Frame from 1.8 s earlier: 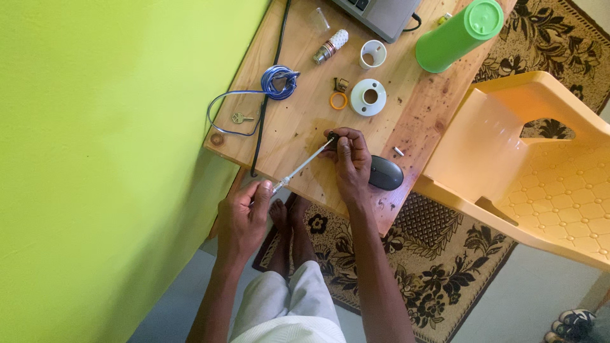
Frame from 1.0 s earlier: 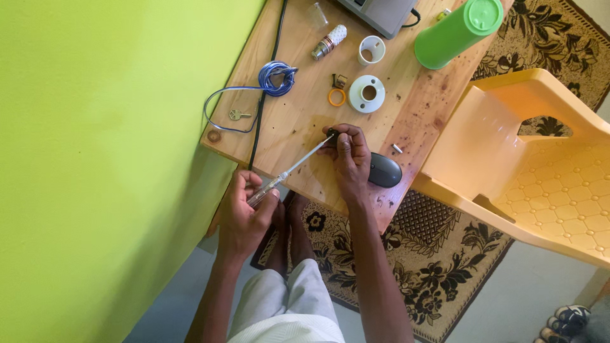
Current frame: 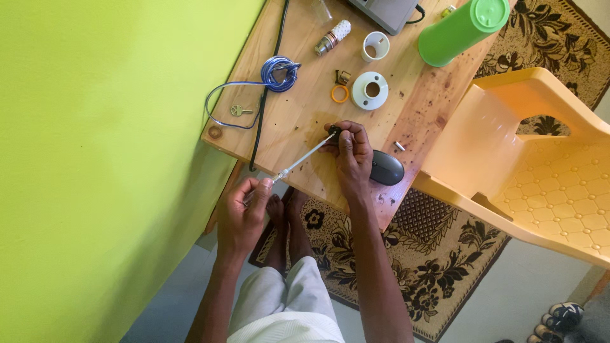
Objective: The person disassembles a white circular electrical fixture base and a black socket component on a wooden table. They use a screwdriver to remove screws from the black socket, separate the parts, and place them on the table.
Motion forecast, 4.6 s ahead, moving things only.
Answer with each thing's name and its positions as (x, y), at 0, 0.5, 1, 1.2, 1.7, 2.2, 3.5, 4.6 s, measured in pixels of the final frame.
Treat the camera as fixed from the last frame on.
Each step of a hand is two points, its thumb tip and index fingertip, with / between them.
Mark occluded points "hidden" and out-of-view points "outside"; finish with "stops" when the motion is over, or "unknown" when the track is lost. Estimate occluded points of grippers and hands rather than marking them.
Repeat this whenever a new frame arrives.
left hand: (269, 181)/(269, 195) (277, 189)/(276, 186) (278, 189)/(279, 187) (278, 188)/(287, 194) (287, 195)/(279, 186) (275, 180)/(276, 184) (263, 180)/(271, 186) (265, 179)/(272, 179)
right hand: (346, 133)/(338, 127) (344, 133)/(337, 127) (340, 135)/(333, 129) (340, 134)/(334, 128) (341, 134)/(334, 128) (341, 133)/(335, 127) (329, 130)/(340, 115) (334, 146)/(347, 131)

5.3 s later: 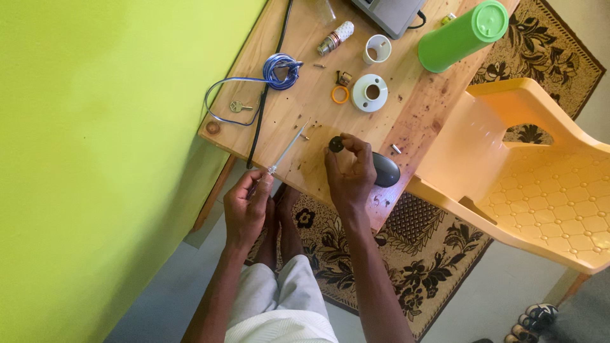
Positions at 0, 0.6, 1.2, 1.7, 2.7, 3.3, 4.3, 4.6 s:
clear-handled screwdriver: (275, 165) (267, 157) (282, 94) (299, 89) (329, 90) stops
round black socket component: (336, 144) (345, 124) stops
black computer mouse: (383, 170) (383, 170) (383, 170) (383, 170) (383, 170) (383, 170) (411, 145) (422, 91)
small white LED bulb: (335, 38) (335, 38) (335, 38) (335, 38) (363, 27) stops
left hand: (268, 177)/(272, 176) (265, 172)/(260, 167) (274, 109)/(265, 102) (294, 106)/(279, 92) (323, 55)/(320, 55) (316, 112)/(309, 104) (318, 105)/(318, 93) (308, 130)/(309, 122)
right hand: (329, 149)/(346, 141) (343, 132)/(361, 118) (324, 170)/(327, 165) (323, 168)/(325, 165) (324, 171)/(326, 166) (322, 171)/(323, 165) (396, 149)/(428, 128) (414, 97)/(438, 71)

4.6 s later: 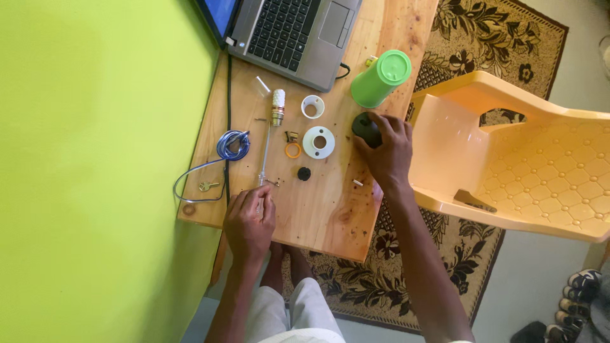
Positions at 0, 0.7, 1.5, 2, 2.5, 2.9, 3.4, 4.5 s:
clear-handled screwdriver: (263, 170) (263, 170) (263, 170) (263, 170) (266, 173) (258, 179) (247, 229) hidden
black computer mouse: (367, 130) (363, 93) (373, 93) stops
green plastic bottle: (380, 79) (381, 45) (388, 46) stops
small white LED bulb: (277, 107) (277, 107) (277, 107) (277, 107) (277, 107) (284, 113) (305, 112) (305, 112)
clear plastic bulb cover: (261, 87) (261, 87) (264, 92) (260, 106) (260, 106) (260, 106) (260, 106) hidden
small white cylindrical piece: (358, 183) (358, 183) (358, 183) (359, 189) (341, 192) (344, 192) (342, 194) (362, 201)
left hand: (267, 197)/(266, 189) (260, 197)/(257, 191) (271, 100)/(261, 88) (258, 117)/(243, 91) (274, 204)/(263, 191) (255, 205)/(250, 194) (252, 249)/(252, 242) (335, 253)/(335, 239)
right hand: (358, 139)/(372, 114) (350, 105)/(368, 76) (353, 215)/(355, 210) (358, 191)/(363, 191) (345, 194)/(352, 187) (355, 195)/(355, 190) (353, 194)/(353, 190) (346, 243)/(331, 230)

